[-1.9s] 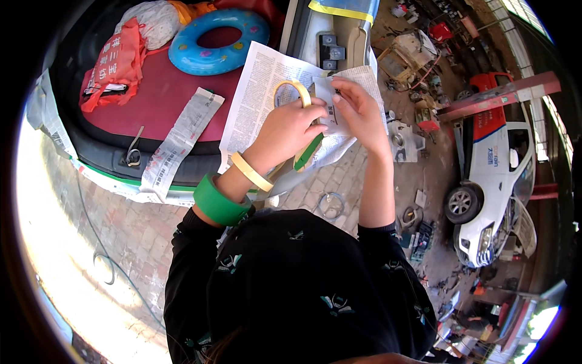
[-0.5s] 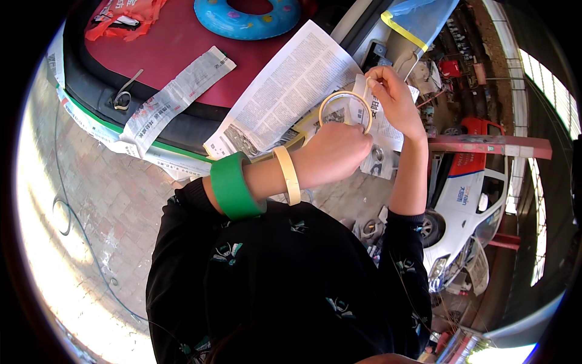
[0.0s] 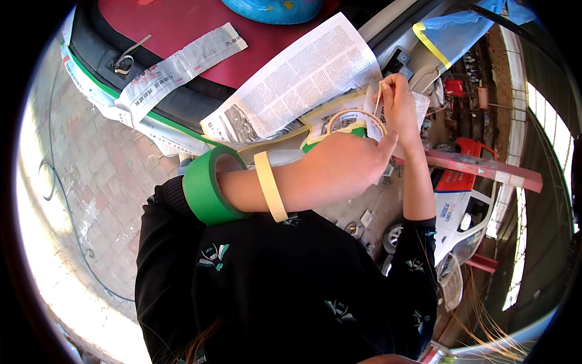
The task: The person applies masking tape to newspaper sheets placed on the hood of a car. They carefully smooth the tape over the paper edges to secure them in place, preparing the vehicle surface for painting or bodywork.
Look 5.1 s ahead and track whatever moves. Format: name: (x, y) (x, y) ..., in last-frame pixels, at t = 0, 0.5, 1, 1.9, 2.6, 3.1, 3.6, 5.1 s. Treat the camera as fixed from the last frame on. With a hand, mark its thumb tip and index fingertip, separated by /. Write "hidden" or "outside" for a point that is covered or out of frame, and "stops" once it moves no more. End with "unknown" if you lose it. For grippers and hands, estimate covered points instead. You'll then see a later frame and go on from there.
cream masking tape roll: (356, 130) (367, 150) (353, 160) (354, 174) (345, 173) (341, 175) (341, 173) (338, 178)
left hand: (367, 168)/(387, 139) (367, 153)/(374, 131) (354, 146)/(365, 138) (362, 142)/(376, 138) (354, 143)/(365, 141) (353, 144)/(364, 142) (351, 144)/(362, 142) (349, 148)/(360, 149)
right hand: (381, 84)/(384, 86) (373, 79)/(377, 80) (373, 83)/(378, 82) (371, 88)/(376, 85) (367, 87)/(373, 85) (368, 89)/(374, 86) (372, 89)/(371, 88) (355, 122)/(360, 110)

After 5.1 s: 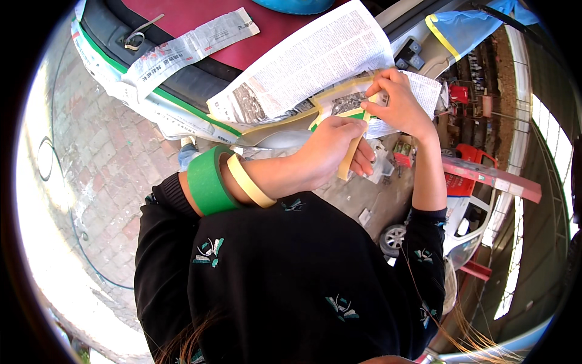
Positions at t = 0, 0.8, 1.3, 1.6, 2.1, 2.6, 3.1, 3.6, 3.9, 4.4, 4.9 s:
cream masking tape roll: (348, 157) (348, 160) (348, 164) (357, 167) (362, 144) (382, 166) (298, 132) (308, 128) (307, 132) (315, 153) (319, 169)
left hand: (361, 126)/(372, 131) (361, 128)/(372, 131) (358, 134)/(364, 138) (367, 142)/(377, 155) (387, 158)/(381, 158) (378, 179)/(380, 172) (330, 141)/(326, 125) (336, 133)/(335, 126) (335, 134)/(332, 128) (337, 175)/(334, 170) (335, 193)/(323, 185)
right hand: (366, 106)/(372, 96) (371, 108)/(365, 104) (366, 120)/(368, 118) (362, 122)/(367, 115) (358, 119)/(366, 108) (357, 114)/(365, 104) (367, 117)/(368, 111) (368, 122)/(368, 112) (367, 123)/(367, 112) (341, 150)/(336, 131) (340, 164)/(343, 160)

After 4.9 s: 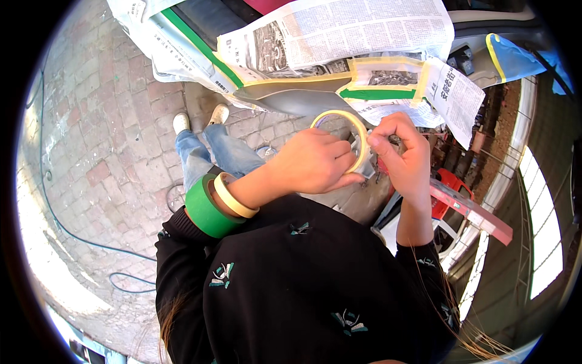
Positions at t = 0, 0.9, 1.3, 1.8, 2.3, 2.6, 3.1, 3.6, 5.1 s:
cream masking tape roll: (339, 139) hidden hidden (310, 84) (323, 69) (322, 70) (321, 73) (301, 76) (325, 61)
small piece of masking tape: hidden hidden (353, 135) (366, 139) (375, 133) (375, 130) (379, 124) (365, 102) hidden
left hand: (351, 173)/(340, 160) (344, 132)/(349, 130) (347, 132)/(354, 130) (337, 103)/(350, 79) (361, 107)/(362, 98) (358, 106)/(359, 99) (359, 105)/(359, 96) (339, 99)/(347, 91) (355, 98)/(354, 91)
right hand: (370, 139)/(375, 135) (350, 137)/(357, 140) (349, 136)/(358, 140) (361, 144)/(369, 135) (370, 139)/(381, 129) (369, 137)/(380, 126) (371, 131)/(384, 120) (359, 128)/(366, 106) (352, 148)/(357, 126)

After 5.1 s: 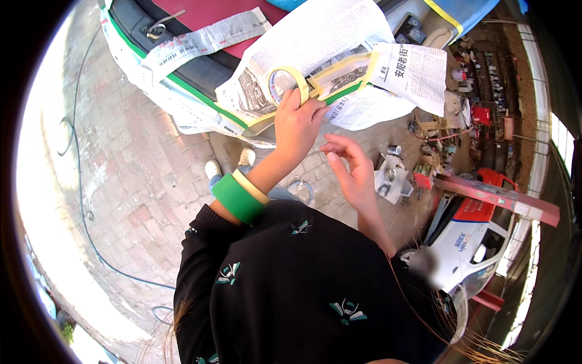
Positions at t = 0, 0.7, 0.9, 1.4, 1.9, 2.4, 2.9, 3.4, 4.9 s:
cream masking tape roll: (287, 87) (336, 92) (354, 62) (371, 75) (359, 78) (374, 49) (372, 54) (378, 57) (347, 64)
newspaper piece with bold headline: (409, 73) (409, 73) (409, 73) (409, 73) (406, 75) (403, 77) stops
left hand: (326, 111)/(321, 105) (318, 128)/(358, 122) (333, 101)/(387, 81) (353, 107)/(400, 85) (352, 107)/(395, 84) (375, 80)/(410, 48) (368, 84)/(406, 55) (372, 84)/(412, 54) (329, 90)/(368, 97)
right hand: (328, 156)/(329, 135) (377, 101)/(391, 101) (398, 73)/(408, 75) (406, 105)/(412, 106) (399, 101)/(405, 102) (402, 90)/(411, 79) (398, 99)/(408, 90) (417, 93)/(412, 87) (372, 113)/(378, 124)

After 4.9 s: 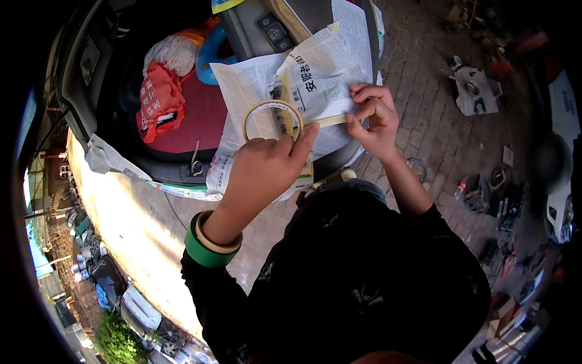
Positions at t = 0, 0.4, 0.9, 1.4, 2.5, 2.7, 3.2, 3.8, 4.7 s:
cream masking tape roll: (272, 126) (273, 128) (273, 130) (254, 130) hidden hidden (298, 135) (276, 155) (288, 158)
left hand: (285, 153)/(313, 125) (289, 155)/(310, 126) (287, 156)/(311, 124) (271, 159)/(289, 134) (306, 120)/(307, 118) (307, 121)/(306, 126) (301, 119)/(302, 128) (285, 123)/(287, 131) (287, 155)/(284, 134)
right hand: (344, 116)/(358, 120) (343, 116)/(356, 117) (359, 131)/(368, 123) (319, 153)/(323, 115) (317, 142)/(310, 113) (315, 144)/(309, 114) (306, 143)/(303, 116) (301, 140)/(299, 118) (305, 91)/(299, 81)

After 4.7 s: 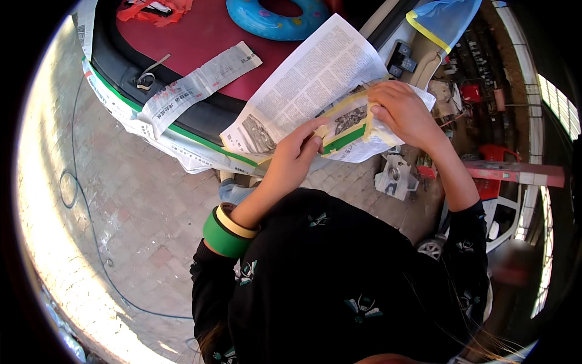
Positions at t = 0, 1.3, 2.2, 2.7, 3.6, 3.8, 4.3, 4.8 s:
cream masking tape roll: (315, 142) (331, 140) (334, 122) (412, 114) (421, 147) (423, 167) (391, 179) (388, 162)
left hand: (318, 140)/(327, 120) (336, 154)/(335, 116) (337, 145)/(335, 96) (396, 132)/(435, 105) (415, 155)/(435, 116) (411, 173)/(439, 146) (386, 195)/(391, 162) (393, 157)/(388, 128)
right hand: (376, 108)/(376, 98) (390, 102)/(376, 87) (376, 142)/(382, 130) (471, 228)/(484, 225) (450, 180)/(462, 171) (429, 163)/(433, 150) (431, 102)/(425, 99) (415, 106)/(412, 101)

